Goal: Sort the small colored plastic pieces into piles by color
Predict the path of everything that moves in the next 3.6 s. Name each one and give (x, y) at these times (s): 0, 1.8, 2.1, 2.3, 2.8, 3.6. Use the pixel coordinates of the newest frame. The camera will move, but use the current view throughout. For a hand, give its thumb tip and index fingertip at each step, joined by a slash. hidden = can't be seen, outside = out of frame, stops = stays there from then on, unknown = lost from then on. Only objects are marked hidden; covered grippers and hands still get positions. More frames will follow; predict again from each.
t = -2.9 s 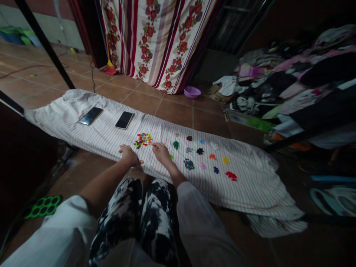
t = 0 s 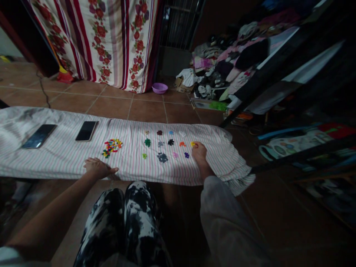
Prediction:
right hand: (196, 147)/(192, 143) (188, 145)/(185, 143) (177, 144)/(175, 141) (149, 148)/(146, 146) (124, 145)/(122, 140) (124, 143)/(123, 141)

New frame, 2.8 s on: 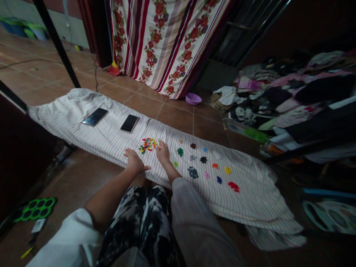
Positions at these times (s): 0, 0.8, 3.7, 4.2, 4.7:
small yellow plastic piece: hidden (157, 144) (231, 174) (230, 171) hidden
right hand: (158, 147)/(157, 141) (159, 145)/(158, 143) (231, 176)/(228, 172) (232, 178)/(228, 171) (205, 154)/(201, 151)

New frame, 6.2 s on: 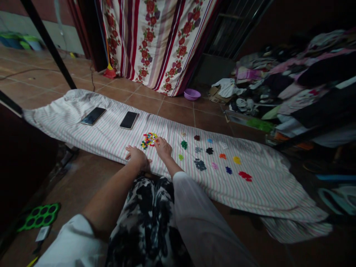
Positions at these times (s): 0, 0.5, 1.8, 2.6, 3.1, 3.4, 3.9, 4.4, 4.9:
small yellow plastic piece: (156, 139) (158, 139) (235, 160) (241, 162) (241, 163) hidden hidden hidden hidden
right hand: (155, 142)/(156, 141) (158, 141)/(158, 141) (233, 160)/(233, 158) (239, 165)/(241, 161) (243, 167)/(243, 160) (241, 159)/(238, 154) (167, 147)/(163, 144) (156, 142)/(151, 137) (155, 142)/(152, 139)

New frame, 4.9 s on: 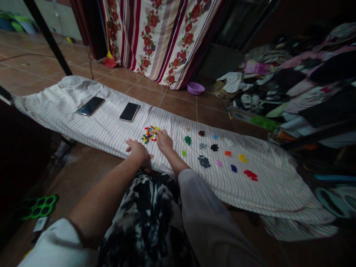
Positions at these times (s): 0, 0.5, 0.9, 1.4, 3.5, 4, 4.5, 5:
small yellow plastic piece: hidden (156, 133) (157, 133) (158, 134) (246, 160) (247, 160) hidden hidden
right hand: (157, 136)/(154, 133) (156, 137)/(155, 134) (156, 137)/(154, 135) (159, 136)/(157, 133) (249, 164)/(246, 160) (249, 167)/(249, 159) (218, 144)/(216, 140) (149, 145)/(145, 143)

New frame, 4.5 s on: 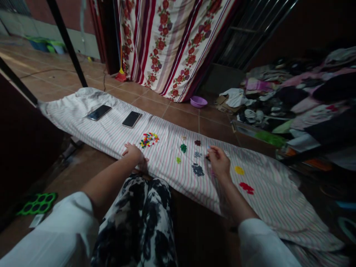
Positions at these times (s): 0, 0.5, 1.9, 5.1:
small yellow plastic piece: hidden hidden (145, 142) (245, 176)
right hand: (209, 151)/(208, 148) (146, 149)/(142, 147) (145, 146)/(144, 143) (243, 179)/(245, 173)

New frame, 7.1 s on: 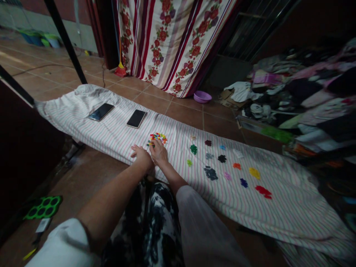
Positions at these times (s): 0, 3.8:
small yellow plastic piece: (151, 142) (189, 145)
right hand: (151, 145)/(149, 143) (192, 149)/(187, 146)

